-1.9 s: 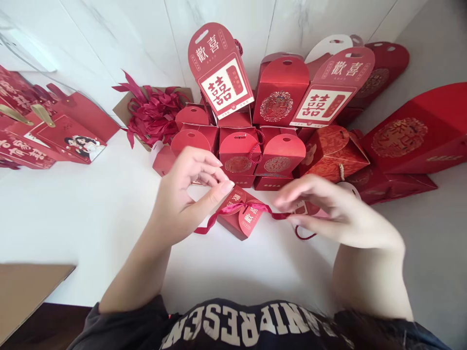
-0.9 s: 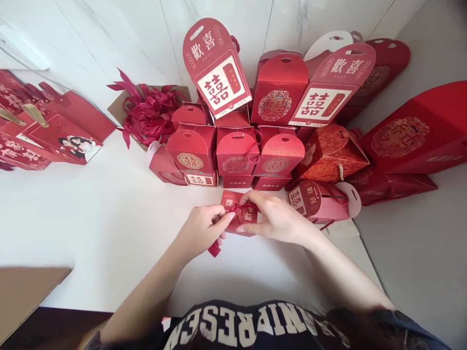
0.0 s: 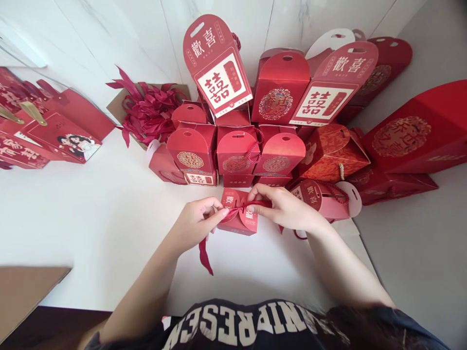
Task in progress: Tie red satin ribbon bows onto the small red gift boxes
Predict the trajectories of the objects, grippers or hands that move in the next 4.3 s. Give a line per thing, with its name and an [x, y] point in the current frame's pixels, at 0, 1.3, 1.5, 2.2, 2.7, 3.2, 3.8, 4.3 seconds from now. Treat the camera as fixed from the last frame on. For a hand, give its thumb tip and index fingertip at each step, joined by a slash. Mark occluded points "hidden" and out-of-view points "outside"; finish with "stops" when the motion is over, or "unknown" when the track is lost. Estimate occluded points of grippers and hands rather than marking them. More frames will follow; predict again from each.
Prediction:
left hand: [227, 210]/[222, 218] [225, 210]/[217, 224] [223, 211]/[217, 224] [229, 210]/[222, 222] [220, 217]/[222, 227] [233, 216]/[237, 217] [240, 202]/[239, 203] [238, 211]/[243, 203]
right hand: [252, 207]/[252, 205] [252, 202]/[249, 200] [252, 201]/[254, 201] [249, 200]/[249, 199] [253, 200]/[250, 197] [253, 203]/[249, 200] [257, 205]/[262, 212] [251, 206]/[239, 204]

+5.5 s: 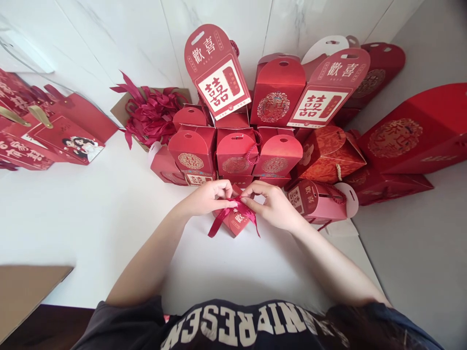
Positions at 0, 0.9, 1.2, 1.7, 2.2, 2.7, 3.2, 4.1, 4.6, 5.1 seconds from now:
left hand: [239, 205]/[228, 201] [235, 202]/[234, 202] [234, 202]/[231, 202] [239, 209]/[235, 203] [232, 208]/[236, 209] [230, 206]/[235, 208] [232, 208]/[233, 213] [227, 200]/[223, 211] [230, 210]/[225, 215] [223, 214]/[215, 216]
right hand: [244, 199]/[242, 203] [245, 198]/[240, 198] [238, 204]/[240, 205] [244, 210]/[239, 212] [244, 206]/[242, 207] [244, 208]/[243, 208] [240, 207]/[237, 203] [243, 208]/[242, 208] [250, 206]/[249, 207] [255, 200]/[253, 200]

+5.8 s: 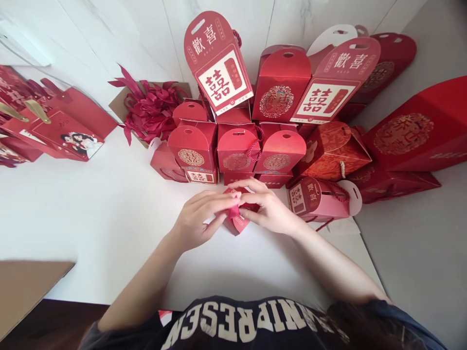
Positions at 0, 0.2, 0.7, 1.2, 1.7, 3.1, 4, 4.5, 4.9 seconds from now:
small red gift box: [237, 211] [237, 211] [238, 213] [238, 213] [238, 215] [234, 213] [228, 211] [231, 211] [231, 204]
red satin ribbon: [235, 209] [235, 205] [239, 210] [240, 210] [238, 212] [235, 203] [231, 214] [229, 202] [230, 196]
left hand: [225, 213]/[238, 203] [226, 210]/[230, 191] [230, 214]/[228, 209] [225, 211]/[227, 214] [230, 218]/[223, 220] [230, 206]/[222, 208] [228, 223]/[225, 218] [224, 189]/[224, 204] [229, 189]/[221, 198]
right hand: [238, 213]/[234, 210] [248, 211]/[242, 213] [258, 211]/[255, 219] [257, 211]/[253, 220] [256, 210]/[251, 215] [253, 202]/[254, 204] [238, 206]/[239, 205] [242, 199]/[247, 199] [243, 188]/[246, 204]

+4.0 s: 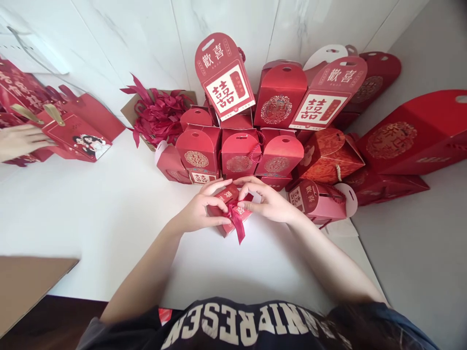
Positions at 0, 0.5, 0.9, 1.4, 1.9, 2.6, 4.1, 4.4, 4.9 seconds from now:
small red gift box: [231, 209] [233, 209] [233, 202] [235, 206] [236, 201] [237, 203] [234, 203] [234, 203] [231, 196]
red satin ribbon: [233, 212] [232, 200] [232, 195] [233, 201] [233, 195] [235, 198] [232, 198] [232, 199] [231, 190]
left hand: [230, 221]/[228, 216] [227, 188]/[227, 202] [232, 188]/[224, 197] [235, 194]/[224, 204] [232, 188]/[222, 197] [232, 190]/[214, 198] [228, 196]/[217, 203] [228, 200]/[212, 202] [226, 188]/[217, 193]
right hand: [240, 205]/[242, 204] [244, 197]/[249, 198] [246, 187]/[248, 203] [242, 194]/[248, 206] [244, 189]/[254, 199] [244, 193]/[254, 202] [241, 194]/[246, 199] [241, 194]/[246, 201] [243, 189]/[248, 195]

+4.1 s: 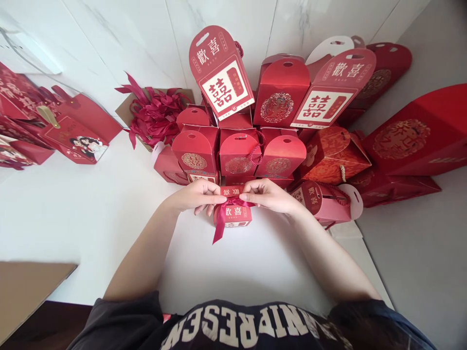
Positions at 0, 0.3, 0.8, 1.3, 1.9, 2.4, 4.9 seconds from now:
left hand: [228, 200]/[216, 207] [227, 203]/[211, 206] [225, 192]/[216, 197] [231, 214]/[215, 204] [232, 217]/[221, 206] [228, 198]/[240, 190] unknown
right hand: [241, 198]/[246, 203] [241, 198]/[247, 204] [243, 192]/[248, 199] [242, 193]/[249, 202] [242, 198]/[257, 204] stops

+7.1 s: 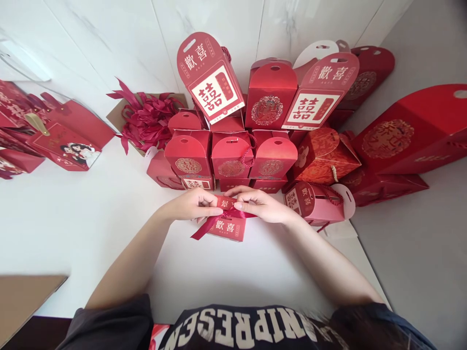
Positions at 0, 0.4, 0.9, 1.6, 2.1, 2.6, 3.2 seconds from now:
left hand: [222, 213]/[205, 218] [224, 215]/[205, 218] [224, 205]/[208, 214] [222, 209]/[207, 217] [227, 202]/[210, 211] [221, 222]/[217, 205] [213, 228]/[202, 246]
right hand: [236, 205]/[245, 217] [237, 208]/[248, 218] [241, 196]/[246, 202] [244, 211]/[243, 201] [251, 231]/[255, 226] [242, 207]/[241, 204] [235, 205]/[242, 213]

